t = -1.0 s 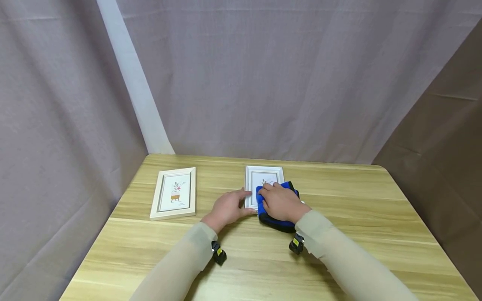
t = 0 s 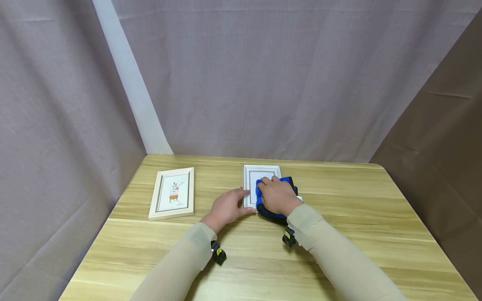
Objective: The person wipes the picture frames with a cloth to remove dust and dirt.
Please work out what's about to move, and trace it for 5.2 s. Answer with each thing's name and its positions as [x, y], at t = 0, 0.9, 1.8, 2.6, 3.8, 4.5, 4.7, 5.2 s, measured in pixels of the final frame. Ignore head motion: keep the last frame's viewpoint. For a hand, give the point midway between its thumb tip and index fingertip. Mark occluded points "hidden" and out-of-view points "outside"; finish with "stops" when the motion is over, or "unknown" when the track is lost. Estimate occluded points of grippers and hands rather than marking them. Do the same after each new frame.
blue cloth with black trim: [277, 200] [281, 203] [281, 208] [276, 211] [287, 214] [297, 213] stops
right hand: [267, 190] [271, 191] [271, 197] [265, 205] [277, 204] [291, 203] [290, 205] [294, 210]

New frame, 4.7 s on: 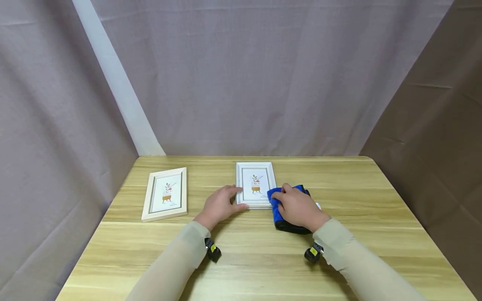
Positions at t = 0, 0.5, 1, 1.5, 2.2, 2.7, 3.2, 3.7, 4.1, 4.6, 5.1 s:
blue cloth with black trim: [291, 209] [291, 210] [292, 213] [278, 229] [252, 245] [253, 245] [253, 245] [253, 245] [253, 245] [252, 243] [237, 223]
left hand: [254, 197] [254, 197] [254, 197] [254, 197] [254, 197] [255, 197] [255, 197] [248, 196] [249, 217] [250, 223] [238, 204]
right hand: [282, 200] [286, 205] [285, 221] [270, 238] [251, 232] [281, 187] stops

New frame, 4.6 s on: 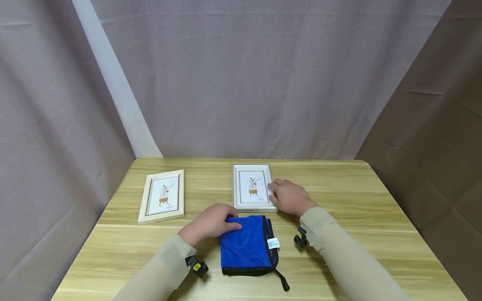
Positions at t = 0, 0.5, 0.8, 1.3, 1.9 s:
blue cloth with black trim: [249, 245] [234, 225] [225, 217] stops
left hand: [247, 225] [235, 207] [225, 199] [237, 200] [248, 210]

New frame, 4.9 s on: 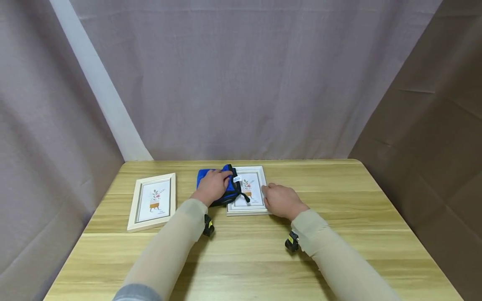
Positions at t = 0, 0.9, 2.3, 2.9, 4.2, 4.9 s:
blue cloth with black trim: [218, 186] [219, 196] [221, 221] [227, 220] [239, 219] [245, 236]
left hand: [239, 175] [241, 184] [242, 210] [249, 208] [262, 217] [268, 243]

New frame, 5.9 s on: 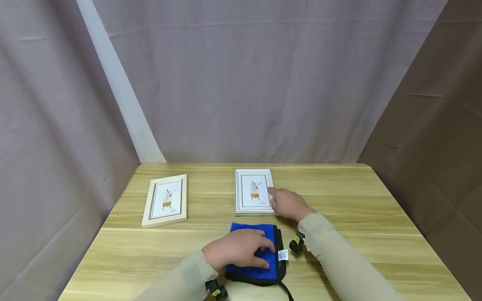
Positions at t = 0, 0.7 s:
left hand: [280, 259] [246, 211]
right hand: [277, 193] [290, 192]

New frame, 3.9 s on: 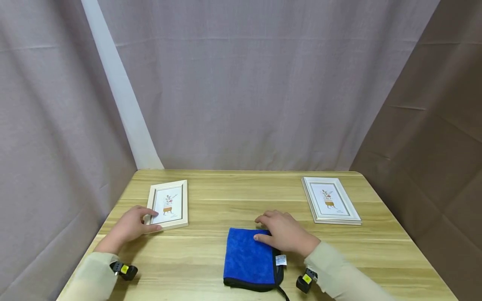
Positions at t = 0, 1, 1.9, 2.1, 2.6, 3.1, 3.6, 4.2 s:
blue cloth with black trim: [253, 258] [254, 259] [263, 244] [265, 240] [265, 240] [264, 238] [262, 226] [261, 215]

